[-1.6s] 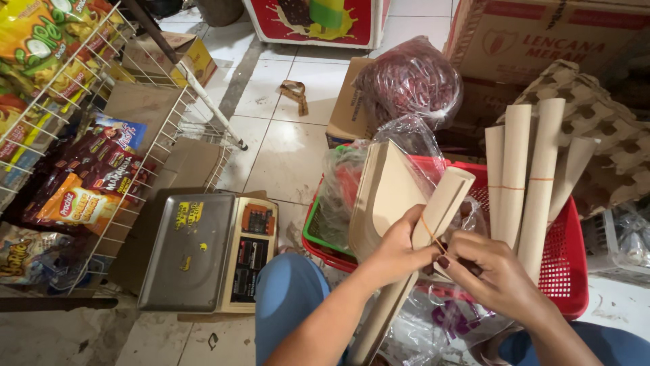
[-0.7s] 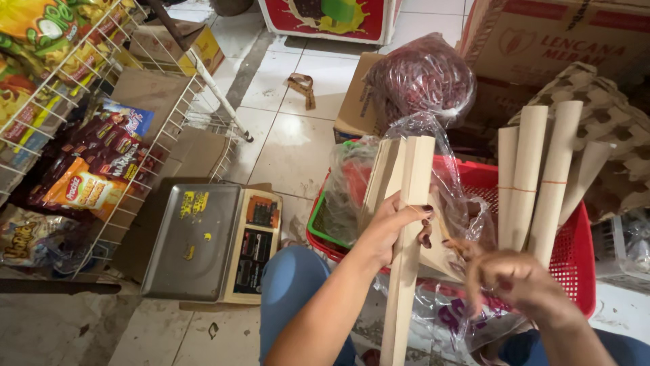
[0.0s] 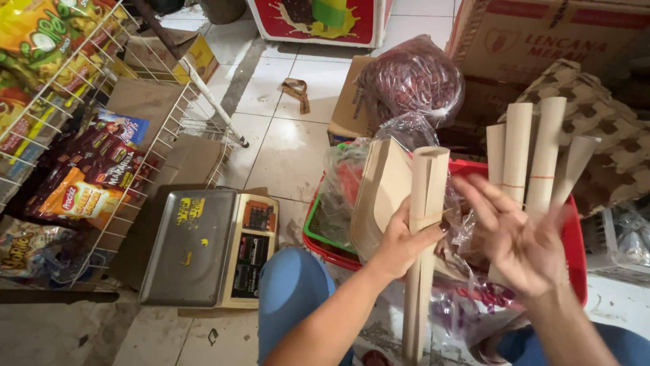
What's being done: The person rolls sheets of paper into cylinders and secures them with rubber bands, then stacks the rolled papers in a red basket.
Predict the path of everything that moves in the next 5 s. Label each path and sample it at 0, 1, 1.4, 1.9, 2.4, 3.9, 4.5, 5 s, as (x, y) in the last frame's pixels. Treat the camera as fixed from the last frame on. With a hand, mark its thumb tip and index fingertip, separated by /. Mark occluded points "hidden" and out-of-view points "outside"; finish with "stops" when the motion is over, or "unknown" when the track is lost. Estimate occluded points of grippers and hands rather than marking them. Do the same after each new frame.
rolled brown paper tube: (422, 249) (462, 260) (472, 263) (470, 262) (473, 245) (535, 223) outside (567, 201)
orange rubber band: (427, 219) (475, 250) (480, 253) (486, 235) (491, 216) hidden outside (568, 194)
left hand: (441, 232)/(440, 203) (469, 271)/(456, 246) (477, 276)/(465, 242) (475, 284)/(464, 240) (469, 278)/(473, 252) (475, 299)/(481, 273) (431, 237)/(438, 209) (391, 203)/(393, 190)
right hand: (572, 201)/(478, 179) (512, 214)/(508, 191) (502, 221)/(497, 211) (505, 218)/(508, 207) (468, 234)/(462, 221) (509, 223)/(504, 209) (622, 209)/(630, 203) (552, 228)/(574, 240)

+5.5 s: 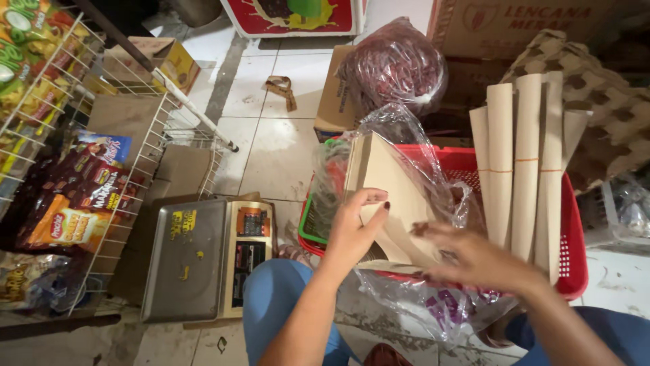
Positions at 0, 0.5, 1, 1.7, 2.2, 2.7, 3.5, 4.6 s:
brown paper sheets: (398, 219) (406, 224) (420, 230) (416, 234) (419, 231) (421, 229) (416, 235) (416, 230)
left hand: (386, 208)/(384, 194) (395, 224)/(395, 215) (398, 225)/(393, 212) (397, 225)/(394, 217) (400, 229)/(396, 219) (401, 232)/(399, 210) (397, 236)/(393, 221) (399, 219)/(399, 217)
right hand: (422, 270)/(412, 234) (426, 236)/(420, 234) (424, 238)/(418, 227) (429, 245)/(422, 231) (428, 234)/(434, 233) (443, 228)/(436, 226) (426, 239)/(432, 237) (421, 239)/(424, 239)

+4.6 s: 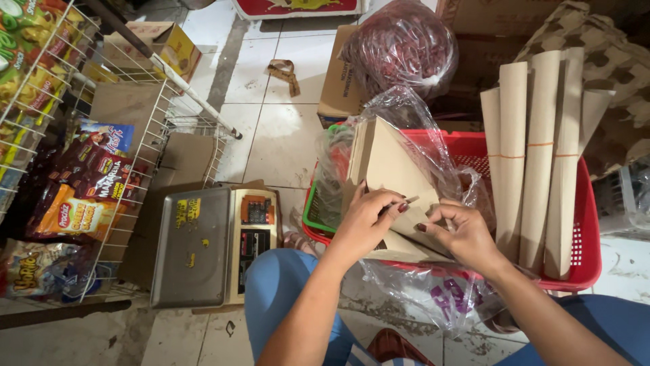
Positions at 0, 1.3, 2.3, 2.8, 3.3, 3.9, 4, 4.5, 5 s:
brown paper sheets: (418, 219) (410, 203) (493, 208) (493, 189) (385, 208) (375, 186) (372, 183) (394, 222) (396, 233)
left hand: (400, 208)/(400, 205) (398, 225)/(396, 204) (369, 249)/(380, 223) (372, 202)/(374, 186) (306, 196)/(313, 191) (314, 231)/(282, 189) (335, 246)/(287, 196) (333, 236)/(311, 211) (319, 228)/(301, 198)
right hand: (423, 227)/(427, 227) (449, 233)/(448, 217) (598, 179)/(597, 175) (602, 184)/(631, 159) (434, 282)/(396, 241) (415, 256)/(393, 240) (420, 251)/(393, 233) (434, 231)/(427, 210) (423, 242)/(412, 232)

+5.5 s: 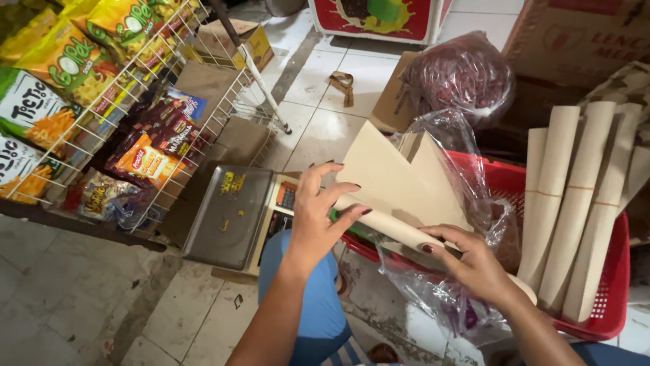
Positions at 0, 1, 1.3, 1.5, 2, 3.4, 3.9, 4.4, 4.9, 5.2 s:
brown paper sheets: (406, 219) (409, 209) (416, 219) (407, 210) (420, 207) (385, 158) (407, 145) (399, 158) (410, 185) (401, 180)
left hand: (363, 208)/(353, 190) (360, 164)/(346, 147) (352, 171)/(325, 146) (368, 178)/(345, 146) (364, 169)/(354, 154) (401, 167)/(390, 149) (437, 178)/(431, 159) (429, 171)/(412, 152) (418, 172)/(416, 160) (414, 168)/(413, 163)
right hand: (430, 248)/(422, 231) (426, 244)/(426, 223) (436, 232)/(429, 233) (439, 226)/(433, 234) (410, 236)/(422, 208) (427, 236)/(450, 216) (436, 251)/(466, 215) (429, 254)/(460, 210) (436, 270)/(442, 234) (448, 265)/(464, 231)

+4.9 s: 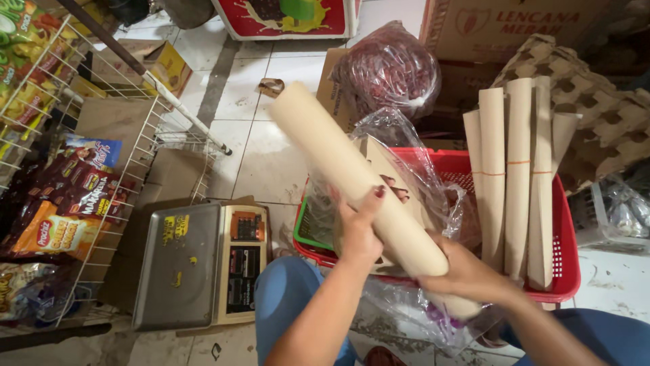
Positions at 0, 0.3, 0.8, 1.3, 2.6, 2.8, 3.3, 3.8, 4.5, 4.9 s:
brown paper sheets: (371, 201) (360, 195) (377, 216) (356, 197) (365, 207) (358, 199) (375, 216) (362, 205) (377, 227) (375, 226)
left hand: (378, 193)/(372, 177) (372, 186)/(369, 178) (365, 187)/(363, 180) (362, 184)/(357, 171) (367, 189)/(362, 176) (363, 186)/(357, 174) (362, 189)/(358, 180) (360, 186)/(354, 177) (338, 178)/(344, 179) (339, 179)/(340, 185)
right hand: (417, 282)/(413, 240) (426, 269)/(432, 229) (422, 288)/(403, 249) (430, 260)/(437, 218) (425, 281)/(418, 245) (425, 272)/(423, 246) (425, 288)/(409, 260) (423, 273)/(422, 247) (432, 300)/(419, 281) (428, 292)/(414, 271)

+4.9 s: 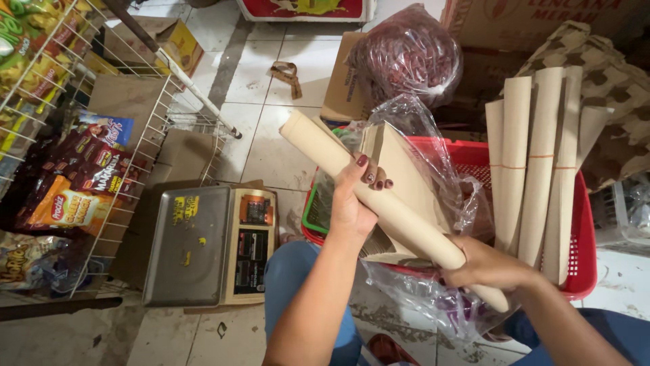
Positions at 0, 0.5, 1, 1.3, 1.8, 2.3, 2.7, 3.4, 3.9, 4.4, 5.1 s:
brown paper sheets: (391, 211) (368, 191) (374, 185) (377, 188) (376, 187) (381, 198) (389, 205) (377, 227) (387, 235) (399, 248) (419, 273)
orange rubber band: hidden hidden hidden hidden hidden hidden hidden hidden hidden (472, 193) (526, 205)
left hand: (359, 160)/(359, 167) (356, 161)/(357, 167) (367, 160)/(366, 167) (369, 157)/(368, 165) (352, 153)/(353, 157) (351, 155)/(351, 163) (356, 162)/(356, 156) (346, 161)/(345, 160) (388, 173)/(387, 175) (412, 188)/(411, 187) (448, 230)/(446, 227)
right hand: (441, 281)/(426, 259) (438, 263)/(438, 236) (436, 265)/(435, 242) (441, 241)/(453, 222) (440, 239)/(452, 217) (445, 272)/(431, 245) (447, 279)/(429, 243) (461, 210)/(453, 205) (466, 213)/(466, 206) (473, 200)/(474, 197) (530, 200)/(532, 160)

